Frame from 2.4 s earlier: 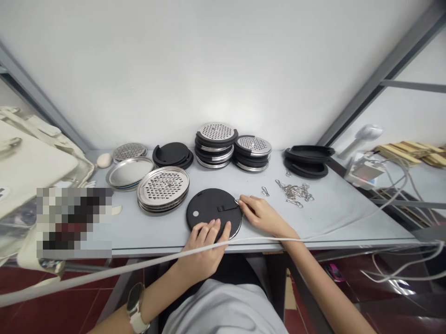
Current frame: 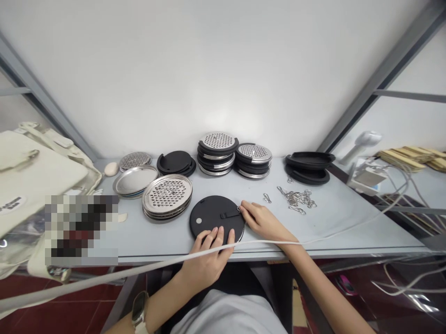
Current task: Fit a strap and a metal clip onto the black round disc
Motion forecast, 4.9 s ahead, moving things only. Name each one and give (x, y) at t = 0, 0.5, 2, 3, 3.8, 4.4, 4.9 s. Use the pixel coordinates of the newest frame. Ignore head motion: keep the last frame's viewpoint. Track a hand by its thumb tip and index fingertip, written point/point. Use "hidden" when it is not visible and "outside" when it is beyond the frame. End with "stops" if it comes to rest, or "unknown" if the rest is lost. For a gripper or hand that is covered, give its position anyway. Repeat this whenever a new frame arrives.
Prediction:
left hand: (223, 249)/(233, 234) (223, 249)/(233, 234) (224, 248)/(232, 233) (224, 248)/(232, 234) (224, 248)/(232, 233) (229, 254)/(234, 235) (225, 262)/(233, 242)

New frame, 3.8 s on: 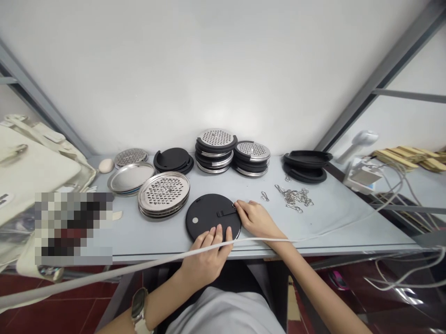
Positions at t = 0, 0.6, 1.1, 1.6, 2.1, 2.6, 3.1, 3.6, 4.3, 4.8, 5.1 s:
left hand: (221, 247)/(230, 231) (226, 252)/(231, 233) (223, 261)/(231, 240) (221, 256)/(231, 237) (206, 251)/(214, 237) (209, 250)/(218, 236) (215, 253)/(222, 240) (217, 257)/(234, 248) stops

